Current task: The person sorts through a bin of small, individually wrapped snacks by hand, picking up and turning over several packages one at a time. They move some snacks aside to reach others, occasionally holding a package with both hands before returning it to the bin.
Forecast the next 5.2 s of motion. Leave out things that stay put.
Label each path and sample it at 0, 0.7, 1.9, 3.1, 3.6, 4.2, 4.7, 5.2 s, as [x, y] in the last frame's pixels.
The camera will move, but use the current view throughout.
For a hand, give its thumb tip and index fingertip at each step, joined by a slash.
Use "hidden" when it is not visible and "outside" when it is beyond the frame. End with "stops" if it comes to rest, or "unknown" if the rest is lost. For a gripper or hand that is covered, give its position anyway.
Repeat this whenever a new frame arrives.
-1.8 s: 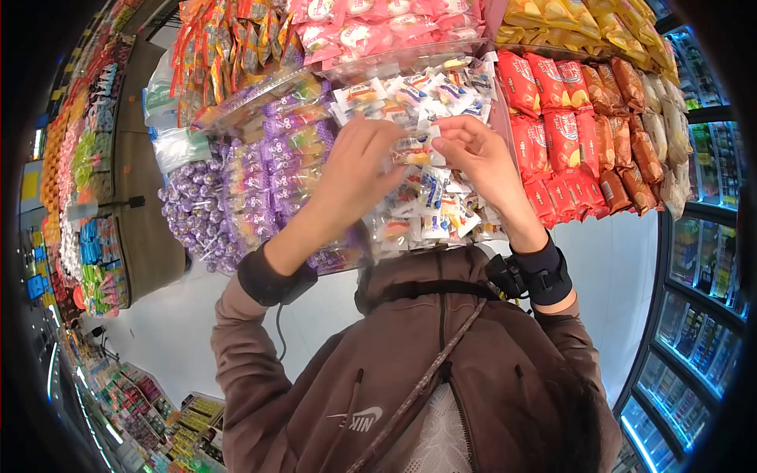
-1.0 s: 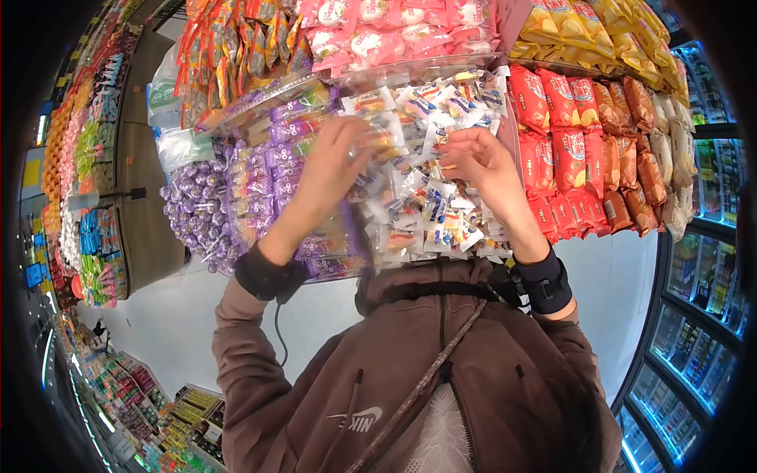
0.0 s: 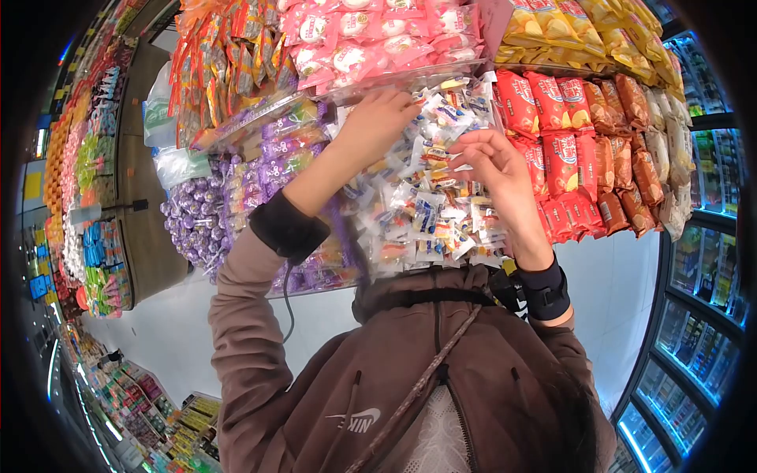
white snack packet with blue print: [416, 109] [408, 139] [401, 172] [415, 163] [420, 181] [388, 105] hidden hidden
left hand: [395, 128]/[421, 105] [403, 147]/[404, 128] [387, 156]/[388, 154] [382, 168]/[378, 159] [401, 202]/[411, 165] [398, 124]/[397, 95] [409, 116]/[414, 96] [424, 109]/[433, 95]
right hand: [468, 149]/[461, 141] [437, 159]/[433, 149] [420, 185]/[423, 173] [444, 173]/[448, 173] [440, 190]/[447, 186] [464, 171]/[459, 156] stops

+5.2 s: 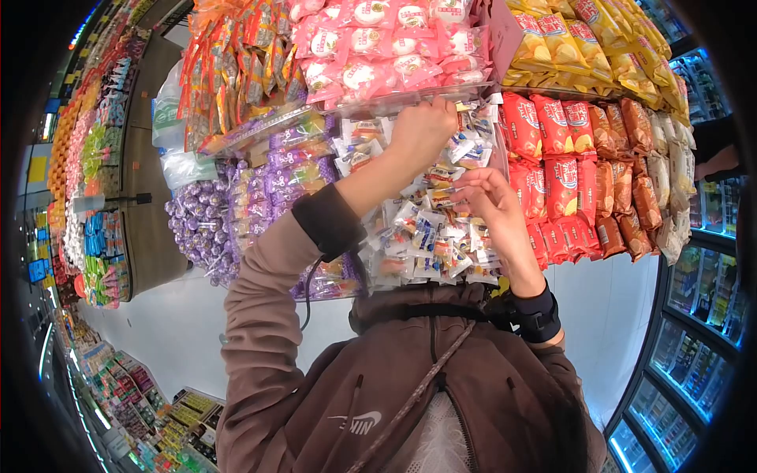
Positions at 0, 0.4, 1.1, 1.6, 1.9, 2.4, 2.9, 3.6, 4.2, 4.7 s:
white snack packet with orange print: [457, 114] [453, 113] [410, 203] [409, 209] [408, 205] [430, 168] [421, 196] [416, 192] [415, 195] [421, 134]
left hand: [429, 129]/[439, 116] [435, 126]/[445, 110] [379, 227]/[385, 223] [375, 231]/[386, 225] [374, 226]/[384, 223] [385, 197]/[374, 178] [409, 207]/[409, 196] [391, 188]/[386, 188] [390, 193]/[384, 192] [353, 200]/[358, 193]
right hand: [468, 190]/[465, 178] [468, 186]/[463, 176] [434, 208]/[425, 199] [431, 217]/[423, 203] [431, 215]/[426, 195] [440, 198]/[446, 178] [440, 197]/[443, 179] [440, 191]/[449, 191] [439, 196]/[445, 196] [447, 132]/[456, 129]

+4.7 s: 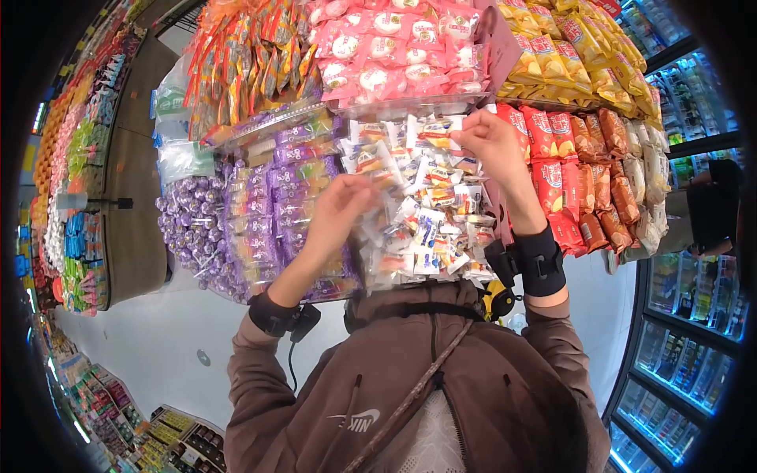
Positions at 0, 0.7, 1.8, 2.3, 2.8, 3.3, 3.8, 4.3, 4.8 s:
white snack packet with orange print: [434, 131] [405, 126] stops
white snack packet with blue print: hidden hidden [456, 146] [422, 180] [420, 180] [412, 183] [412, 194] [408, 175] [406, 188]
left hand: [366, 191]/[369, 186] [359, 195]/[362, 189] [366, 201]/[371, 194] [380, 197]/[385, 190] [395, 192]/[393, 188] [392, 191]/[387, 185] [400, 203]/[399, 193] [384, 181]/[384, 176] [382, 201]/[384, 194]
right hand: [453, 133]/[460, 131] [419, 123]/[426, 121] [459, 156]/[462, 133] [429, 198]/[430, 159] [423, 199]/[423, 154] [432, 184]/[431, 187] [422, 199]/[422, 195] [433, 180]/[430, 178] [428, 187]/[430, 188]

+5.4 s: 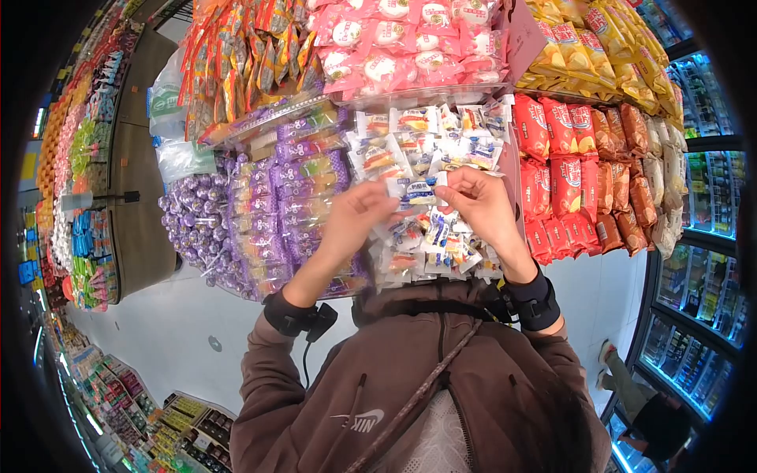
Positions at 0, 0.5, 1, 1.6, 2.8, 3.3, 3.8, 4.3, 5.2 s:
white snack packet with blue print: [418, 190] [415, 191] [423, 184] [457, 113] [454, 116] [454, 116] [454, 116] [454, 116] hidden
white snack packet with blue print: hidden [495, 117] [495, 117] hidden [498, 119] [431, 182] [426, 184] [422, 184] [455, 116]
left hand: [392, 204]/[393, 194] [390, 203]/[389, 199] [387, 204]/[391, 194] [375, 201]/[383, 193] [385, 204]/[391, 190] [406, 188]/[404, 184] [403, 190]/[402, 185] [396, 195]/[394, 189] [367, 191]/[367, 179]
right hand: [438, 189]/[438, 188] [435, 195]/[435, 187] [443, 184]/[444, 179] [480, 112]/[484, 109] [517, 130]/[523, 139] [455, 190]/[454, 196] [452, 188]/[450, 195] [441, 190]/[441, 193] [477, 120]/[480, 112]

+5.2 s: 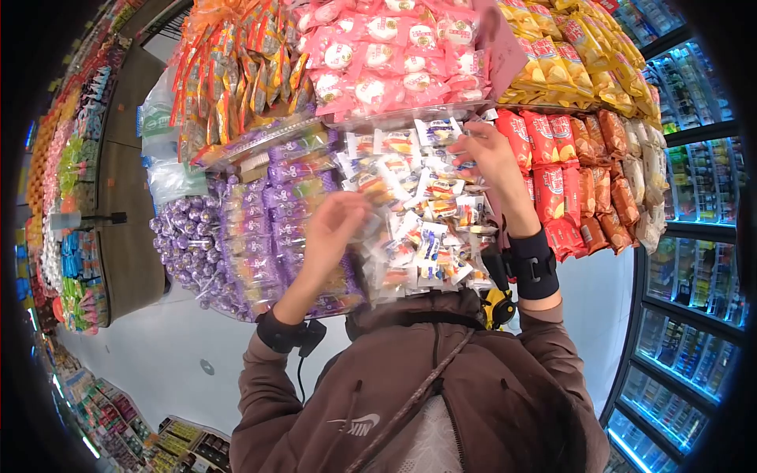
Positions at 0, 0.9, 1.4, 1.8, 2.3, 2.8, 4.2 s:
white snack packet with orange print: [377, 184] [381, 193] [416, 239] [427, 247] [442, 251] [456, 260] [370, 167]
left hand: [361, 210]/[361, 198] [365, 206]/[355, 182] [396, 252]/[394, 227] [410, 261]/[401, 237] [415, 255]/[414, 254] [431, 264]/[431, 263] [357, 175]/[351, 185]
right hand: [463, 138]/[465, 129] [455, 223]/[446, 211] [441, 231]/[430, 220] [442, 240]/[443, 235] [455, 249]/[456, 244] [469, 257]/[473, 255] [465, 241]/[456, 233]

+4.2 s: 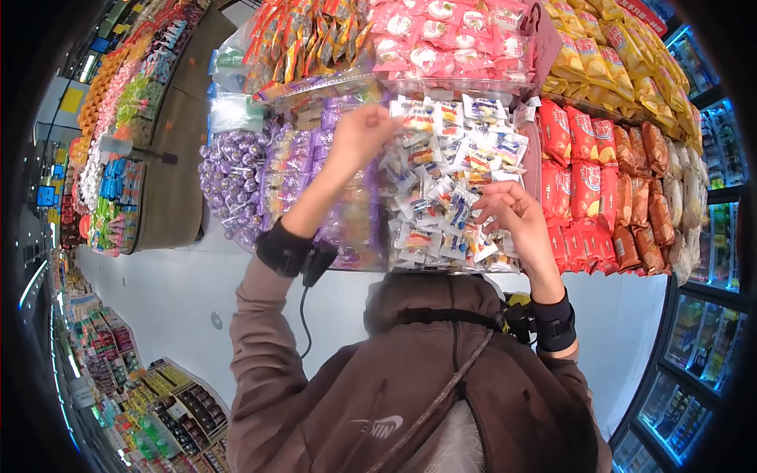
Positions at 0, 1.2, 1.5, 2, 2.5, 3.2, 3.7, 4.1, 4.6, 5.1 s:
white snack packet with yellow print: hidden hidden hidden [402, 150] [432, 149] [452, 190] [451, 186] [450, 189] stops
left hand: [399, 122]/[392, 130] [398, 156]/[412, 145] [398, 155]/[410, 142] [397, 152]/[406, 139] [422, 151]/[427, 142] [432, 178]/[427, 166] [429, 179]/[428, 182] stops
right hand: [491, 201]/[484, 192] [498, 184]/[490, 179] [501, 183]/[492, 181] [497, 184]/[488, 182] [472, 176]/[462, 184] [456, 202]/[456, 195] [467, 180]/[464, 182] [467, 183]/[466, 187] [467, 185]/[466, 190] unknown

